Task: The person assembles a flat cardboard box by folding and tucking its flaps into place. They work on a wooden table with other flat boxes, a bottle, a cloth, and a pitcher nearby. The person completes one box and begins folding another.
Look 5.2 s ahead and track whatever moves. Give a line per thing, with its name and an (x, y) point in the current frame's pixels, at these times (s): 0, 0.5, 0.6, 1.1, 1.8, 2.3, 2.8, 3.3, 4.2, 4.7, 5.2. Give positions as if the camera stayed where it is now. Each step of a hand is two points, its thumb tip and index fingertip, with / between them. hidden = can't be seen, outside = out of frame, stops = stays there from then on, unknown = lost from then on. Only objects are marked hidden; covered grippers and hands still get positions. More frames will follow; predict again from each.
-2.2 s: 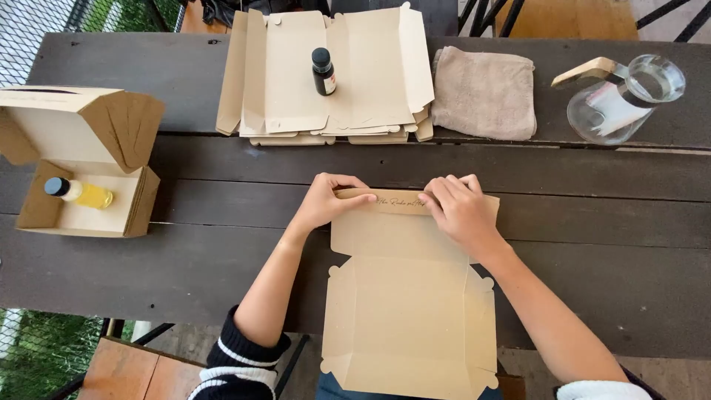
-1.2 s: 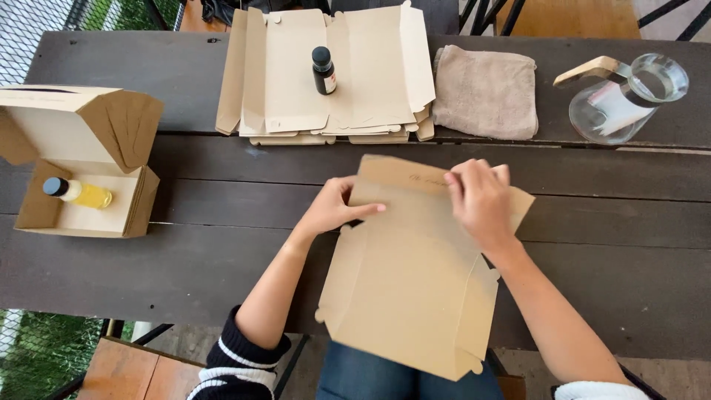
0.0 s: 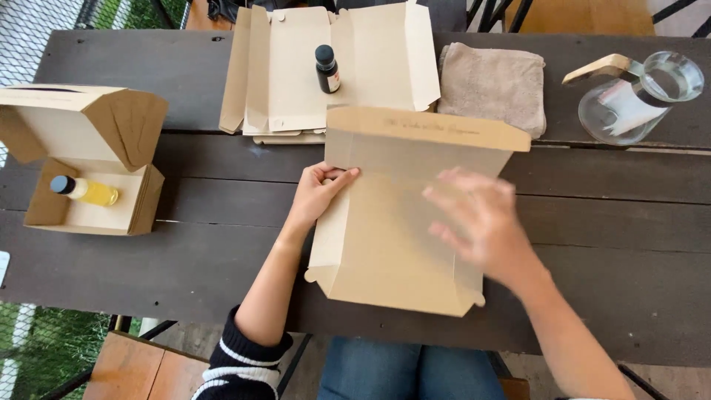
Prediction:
left hand: (358, 173)/(354, 174) (357, 177)/(350, 184) (358, 180)/(349, 189) (386, 270)/(387, 258) (383, 258)/(378, 254) (385, 251)/(396, 233) (409, 262)/(406, 226) (407, 262)/(404, 226) (457, 268)/(422, 221) (408, 264)/(396, 222) (360, 264)/(339, 220)
right hand: (431, 227)/(427, 193) (402, 295)/(390, 276) (402, 294)/(393, 281) (406, 280)/(402, 273) (411, 259)/(416, 249) (406, 254)/(408, 230) (409, 259)/(408, 228) (435, 263)/(432, 229) (455, 264)/(451, 232) stops

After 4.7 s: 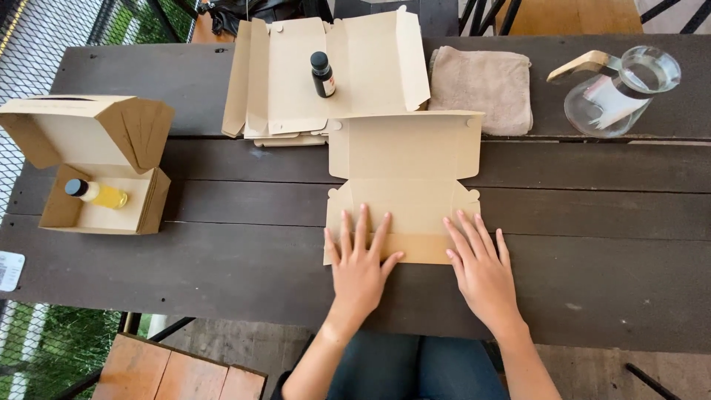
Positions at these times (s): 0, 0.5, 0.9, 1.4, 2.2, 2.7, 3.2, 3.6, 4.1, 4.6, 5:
left hand: (404, 254)/(391, 213) (357, 255)/(336, 213) (369, 255)/(370, 228) (389, 244)/(417, 206) (392, 235)/(418, 207) stops
right hand: (450, 253)/(443, 221) (449, 254)/(443, 223) (447, 251)/(442, 227) (448, 266)/(434, 255) (360, 292)/(364, 252) (342, 289)/(342, 248) (409, 296)/(407, 256) (449, 293)/(442, 260) (409, 286)/(400, 257) (369, 279)/(361, 252) (334, 286)/(332, 250)

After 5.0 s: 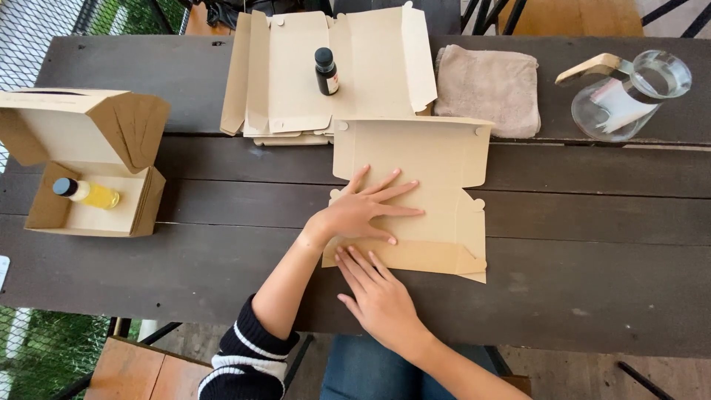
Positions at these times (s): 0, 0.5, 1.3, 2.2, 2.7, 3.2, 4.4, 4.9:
flat brown cardboard box blank: (410, 196) (408, 197) (409, 196) (409, 196) (409, 197) (409, 197) (411, 195) (403, 212)
left hand: (394, 243)/(424, 212) (393, 244)/(423, 215) (395, 245)/(422, 214) (398, 245)/(424, 214) (390, 234)/(423, 215) (380, 222)/(422, 215) (403, 250)/(414, 216) (398, 232)/(410, 220)
right hand: (337, 293)/(336, 256) (337, 297)/(336, 255) (448, 297)/(434, 265) (417, 286)/(398, 264) (376, 275)/(357, 257) (362, 273)/(343, 258) (454, 278)/(449, 236) (462, 280)/(459, 272)

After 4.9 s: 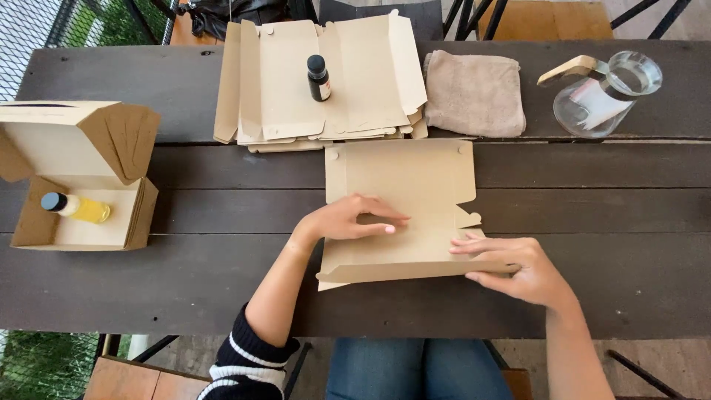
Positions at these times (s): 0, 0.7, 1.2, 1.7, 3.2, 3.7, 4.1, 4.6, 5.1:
left hand: (398, 233)/(409, 221) (320, 181)/(355, 220) (343, 198)/(330, 203) (345, 210)/(341, 171) (387, 235)/(402, 202) (384, 231)/(401, 197) (384, 231)/(402, 197) (377, 215)/(402, 199) (372, 217)/(402, 199)
right hand: (463, 276)/(459, 268) (472, 202)/(458, 202) (476, 154)/(461, 145) (446, 206)/(445, 154) (416, 242)/(410, 208) (429, 276)/(436, 230) (419, 276)/(440, 231) (382, 277)/(409, 232) (342, 281)/(363, 234)

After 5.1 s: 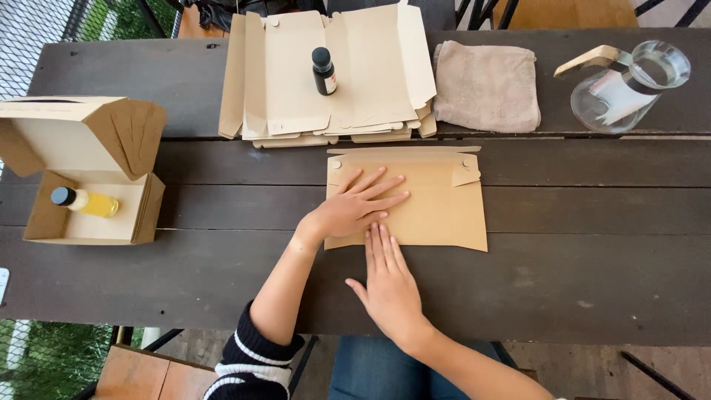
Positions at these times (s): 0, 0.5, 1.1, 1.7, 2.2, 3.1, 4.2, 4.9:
left hand: (377, 213)/(408, 195) (384, 212)/(408, 194) (385, 214)/(408, 194) (387, 219)/(409, 194) (387, 219)/(409, 194) (387, 218)/(410, 193) (388, 219)/(409, 194) (390, 197)/(397, 181)
right hand: (345, 278)/(367, 231) (308, 283)/(327, 238) (363, 284)/(369, 238) (434, 276)/(441, 235) (404, 278)/(428, 235) (312, 282)/(328, 241) (417, 275)/(416, 236) (474, 235)/(474, 200)

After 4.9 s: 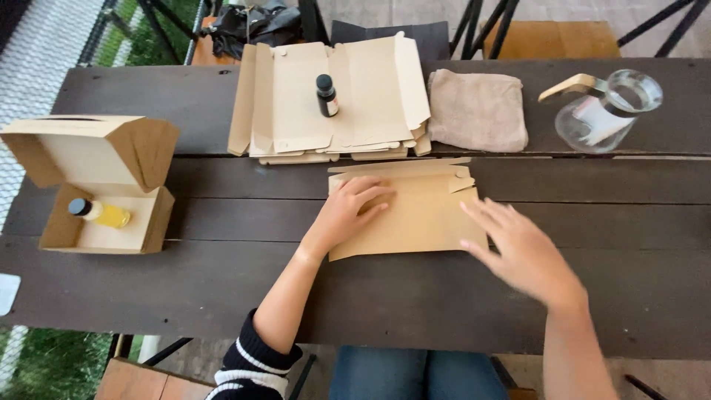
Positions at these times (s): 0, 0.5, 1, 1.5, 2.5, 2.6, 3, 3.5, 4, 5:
flat brown cardboard box blank: (405, 209) (407, 205) (403, 217) (396, 222) (417, 274) (414, 276) (410, 279) (410, 275) (429, 281) (434, 277)
left hand: (388, 208)/(394, 193) (385, 206)/(379, 180) (380, 213)/(374, 165) (331, 162)/(335, 159) (337, 231)/(355, 192) (332, 231)/(350, 191) (324, 232)/(341, 191) (322, 230)/(341, 185) (334, 236)/(355, 187) (323, 230)/(339, 202)
right hand: (466, 243)/(467, 211) (440, 204)/(449, 168) (433, 247)/(433, 176) (463, 231)/(451, 213) (518, 200)/(513, 217) (520, 199)/(504, 199) (513, 214)/(512, 238) (505, 246)/(504, 227) (485, 235)/(473, 220) (301, 211)/(308, 210)

